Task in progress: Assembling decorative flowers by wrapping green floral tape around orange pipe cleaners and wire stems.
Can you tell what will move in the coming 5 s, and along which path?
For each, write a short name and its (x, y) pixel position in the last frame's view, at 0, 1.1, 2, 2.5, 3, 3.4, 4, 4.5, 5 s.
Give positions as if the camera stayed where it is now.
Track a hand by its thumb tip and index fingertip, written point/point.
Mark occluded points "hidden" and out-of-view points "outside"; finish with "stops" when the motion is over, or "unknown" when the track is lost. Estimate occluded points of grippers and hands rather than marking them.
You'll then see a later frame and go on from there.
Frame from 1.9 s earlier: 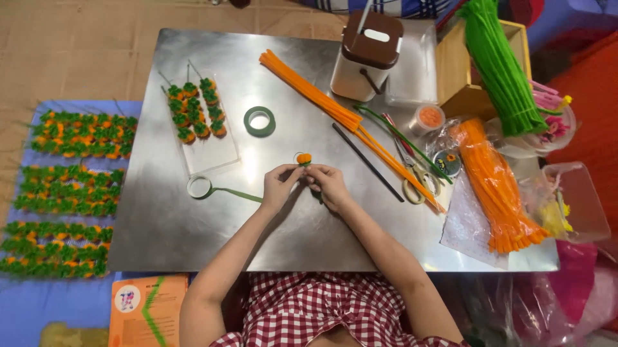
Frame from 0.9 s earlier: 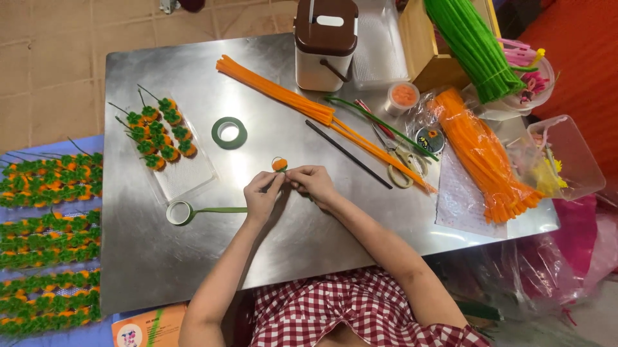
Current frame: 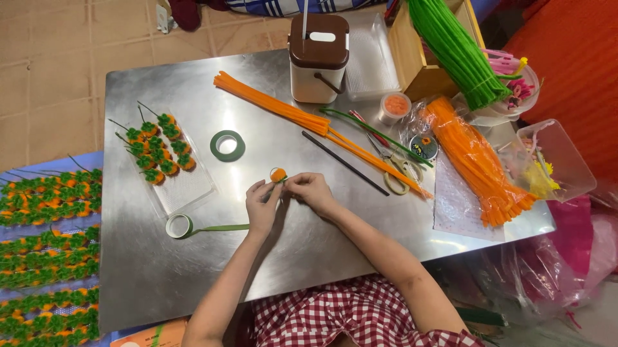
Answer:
orange pipe-cleaner flower with green stem: (279, 176) (278, 178) (276, 178) (276, 176) (279, 177) (281, 179) (287, 170) (285, 161) (292, 167)
left hand: (281, 185)/(278, 184) (282, 188)/(279, 187) (277, 184)/(280, 191) (279, 185)/(278, 186) (281, 180)/(281, 182) (281, 184)/(283, 185) (285, 181)/(286, 181) (293, 177)/(290, 174) (293, 182)/(289, 179)
right hand: (283, 186)/(283, 184) (283, 186)/(286, 184) (282, 186)/(281, 186) (280, 182)/(286, 183) (283, 182)/(284, 181) (283, 186)/(284, 183) (288, 177)/(290, 190) (278, 169)/(283, 171) (281, 172)/(288, 176)

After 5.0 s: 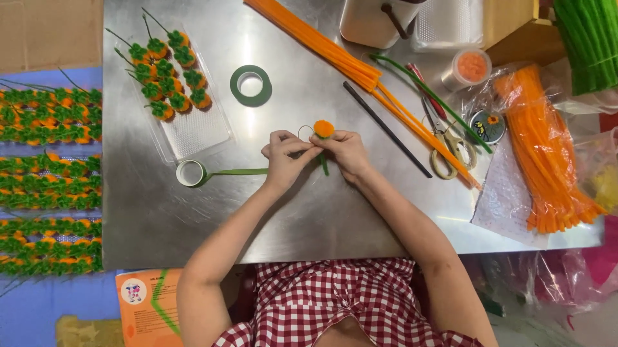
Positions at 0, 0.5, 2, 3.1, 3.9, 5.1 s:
orange pipe-cleaner flower with green stem: (323, 131) (309, 135) (324, 128) (321, 132) (318, 119) (320, 110)
right hand: (309, 136)/(316, 142) (306, 146)/(302, 139) (307, 133)/(319, 146) (302, 141)/(316, 140) (304, 135)/(316, 136) (306, 134)/(307, 133)

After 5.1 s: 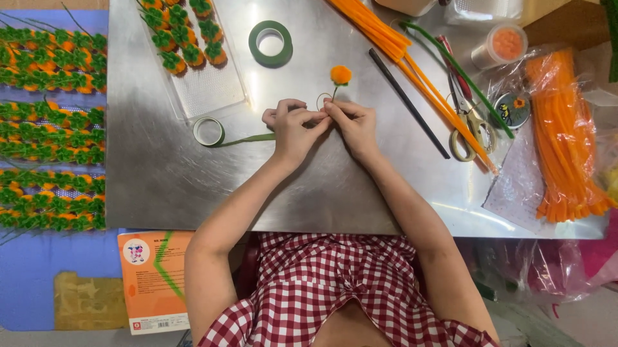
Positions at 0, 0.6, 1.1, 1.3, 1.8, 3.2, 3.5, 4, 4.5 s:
orange pipe-cleaner flower with green stem: (340, 78) (355, 89) (334, 76) (330, 75) (348, 68) (364, 80) (365, 81) (364, 84) (368, 86)
thin roll of green floral tape with loose strip: (209, 132) (209, 132) (209, 132) (209, 132) (209, 132) (242, 125) (238, 128) (234, 130) (233, 131)
few loose orange pipe cleaners: (447, 113) (447, 113) (447, 113) (447, 113) (447, 113) (447, 113) (435, 100) (420, 125) (420, 125)
right hand: (324, 103)/(324, 102) (321, 114)/(323, 105) (328, 103)/(338, 105) (322, 109)/(322, 105) (319, 113)/(324, 102) (396, 104)/(397, 107) (458, 142)/(470, 135) (454, 140)/(457, 133) (453, 152)/(478, 142)

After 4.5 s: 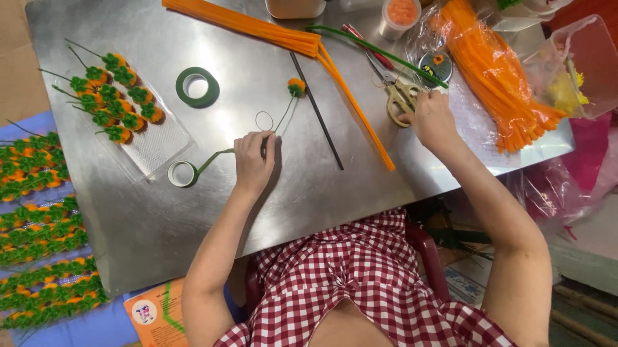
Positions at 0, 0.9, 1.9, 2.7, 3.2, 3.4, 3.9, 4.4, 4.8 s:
orange pipe-cleaner flower with green stem: (295, 90) (298, 86) (300, 91) (288, 102) (179, 126) (129, 144) (139, 145) (136, 144) (126, 144)
scissors with cream handles: (398, 93) (405, 142) (306, 160) (404, 184) (427, 174) (424, 158) (401, 142) (395, 137) (390, 112)
left hand: (274, 136)/(274, 134) (273, 134)/(268, 115) (276, 138)/(267, 119) (281, 122)/(291, 120) (175, 129)/(173, 123) (123, 143)/(122, 142) (124, 143)/(126, 150) (132, 140)/(114, 141) (205, 232)/(194, 220)
right hand: (403, 118)/(421, 101) (413, 173)/(403, 145) (298, 171)/(317, 185) (396, 199)/(409, 184) (420, 190)/(422, 179) (417, 173)/(425, 169) (394, 158)/(400, 149) (398, 157)/(404, 153) (390, 136)/(408, 113)

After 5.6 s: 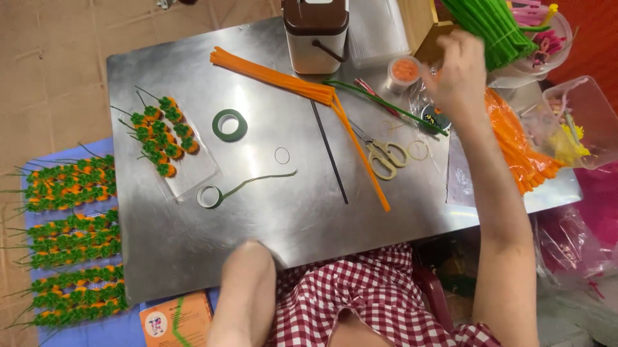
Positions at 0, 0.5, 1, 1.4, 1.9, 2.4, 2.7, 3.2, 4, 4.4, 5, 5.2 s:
large bundle of green pipe cleaners: (488, 27) outside (453, 74) (294, 168) (314, 232) (314, 241) (316, 242) (297, 241) (297, 255) (285, 267) (266, 254) (274, 258)
tan rubber band: hidden hidden hidden (279, 124) (328, 206) (335, 221) (342, 225) (355, 228) hidden hidden (333, 228) (329, 222)
left hand: (211, 229)/(207, 233) (243, 206)/(246, 219) (319, 151)/(308, 155) (317, 166)/(316, 144) (334, 234)/(335, 232) (328, 241)/(336, 222) (332, 240)/(337, 221) (321, 233)/(317, 218) (321, 264)/(312, 229) (329, 256)/(316, 223) (286, 254)/(284, 244) (294, 250)/(292, 250)
right hand: (421, 62)/(442, 37) (458, 32)/outside (419, 113)/(462, 77) (318, 233)/(338, 171) (343, 214)/(337, 216) (341, 218)/(344, 220) (348, 216)/(348, 218) (396, 247)/(399, 252) (341, 202)/(351, 220) (322, 242)/(324, 238) (344, 214)/(337, 220) (341, 209)/(332, 215)

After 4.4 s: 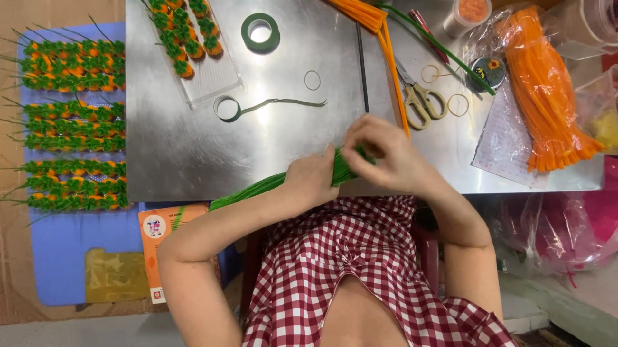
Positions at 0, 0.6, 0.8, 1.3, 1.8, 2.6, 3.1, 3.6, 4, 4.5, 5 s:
large bundle of green pipe cleaners: (295, 180) (279, 158) (288, 164) (291, 165) (283, 172) (270, 173) (283, 178) (288, 175) (201, 145) (231, 136) (256, 122)
tan rubber band: hidden (351, 154) (349, 145) (331, 128) hidden hidden (356, 92) stops
left hand: (338, 184)/(330, 150) (299, 167)/(299, 155) (308, 164)/(307, 163) (311, 161)/(309, 155) (307, 177)/(304, 171) (288, 180)/(288, 167) (308, 187)/(305, 173) (306, 185)/(308, 169) (181, 121)/(180, 121) (225, 119)/(222, 84) (232, 75)/(223, 69)
right hand: (343, 157)/(346, 154) (364, 143)/(355, 148) (364, 135)/(354, 139) (337, 148)/(326, 152) (325, 144)/(326, 118) (337, 108)/(337, 101) (323, 153)/(326, 145) (325, 136)/(326, 147) (318, 205)/(303, 186) (320, 206)/(315, 202) (310, 232)/(324, 231)

